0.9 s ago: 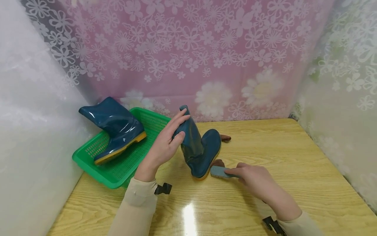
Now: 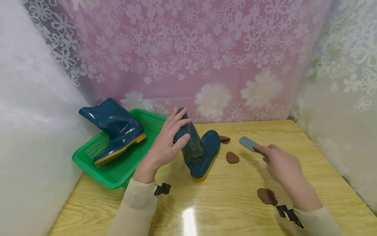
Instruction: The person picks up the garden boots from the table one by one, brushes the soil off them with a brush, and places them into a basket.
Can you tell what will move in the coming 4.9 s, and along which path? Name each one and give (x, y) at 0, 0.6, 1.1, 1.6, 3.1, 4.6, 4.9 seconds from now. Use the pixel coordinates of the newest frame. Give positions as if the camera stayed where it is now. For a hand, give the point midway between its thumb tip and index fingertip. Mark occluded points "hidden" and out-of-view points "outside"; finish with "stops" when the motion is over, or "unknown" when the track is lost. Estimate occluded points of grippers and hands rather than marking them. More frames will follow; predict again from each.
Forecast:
dark blue rubber boot: (197, 149) (201, 152) (205, 155) (203, 154) (198, 151) stops
gray-blue brush: (253, 146) (246, 137) (249, 134) (249, 134) (229, 144) (257, 139) (256, 138)
flat brown soil clump: hidden hidden hidden hidden (180, 135) (188, 134) (193, 134)
elongated brown soil clump: (225, 139) (225, 139) (225, 139) (216, 140) (215, 146) (235, 145) (235, 145)
left hand: (195, 126) (202, 145) (206, 140) (206, 128) (205, 114) (208, 109) (213, 110)
right hand: (262, 154) (256, 143) (258, 142) (259, 141) (237, 149) (264, 143) (264, 141)

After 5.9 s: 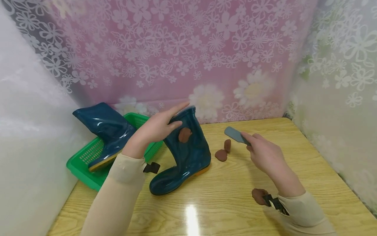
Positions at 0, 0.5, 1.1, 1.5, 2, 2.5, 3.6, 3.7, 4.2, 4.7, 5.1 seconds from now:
dark blue rubber boot: (186, 155) (186, 156) (185, 156) (186, 157) (186, 157) (185, 157) (184, 155) (182, 154) (179, 151) stops
gray-blue brush: (239, 137) (225, 132) (215, 130) (205, 132) (198, 139) (199, 141) (210, 139) (210, 139) (214, 141) (221, 135) (221, 137)
flat brown soil clump: (185, 135) (187, 137) (187, 139) (188, 139) (187, 141) (187, 142) (191, 138) (191, 137) (198, 139) (197, 125) (197, 125)
left hand: (191, 114) (186, 119) (181, 121) (182, 122) (181, 122) (181, 123) (177, 120) (176, 119) (173, 117) (171, 117) (176, 118)
right hand: (247, 141) (236, 136) (224, 134) (216, 137) (208, 143) (210, 145) (220, 143) (221, 143) (224, 143) (231, 139) (231, 141)

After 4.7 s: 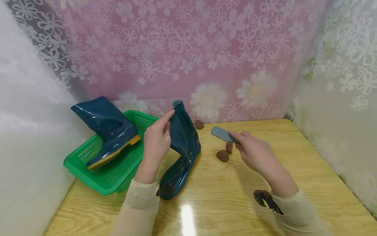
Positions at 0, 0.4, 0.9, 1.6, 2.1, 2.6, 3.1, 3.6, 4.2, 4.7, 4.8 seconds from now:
dark blue rubber boot: (184, 151) (184, 151) (185, 152) (186, 150) (187, 149) (180, 135) (170, 123) (146, 112) (125, 125) (132, 136) (131, 138)
gray-blue brush: (226, 136) (225, 137) (223, 137) (223, 136) (224, 136) (225, 136) (223, 134) (216, 137) (212, 142) stops
left hand: (176, 116) (181, 117) (184, 119) (183, 116) (180, 112) (174, 98) (155, 77) (130, 59) (116, 75) (128, 98) (128, 102)
right hand: (236, 140) (235, 141) (233, 141) (234, 140) (234, 140) (235, 139) (233, 139) (230, 143) (228, 148) stops

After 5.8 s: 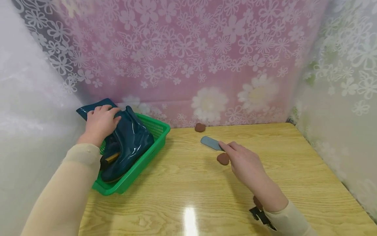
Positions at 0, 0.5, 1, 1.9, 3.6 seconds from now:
gray-blue brush: (215, 144) (214, 147) (219, 147) (235, 146) hidden
left hand: (125, 114) (137, 118) (150, 123) (177, 136) unknown
right hand: (229, 150) (228, 151) (229, 150) (247, 152) unknown

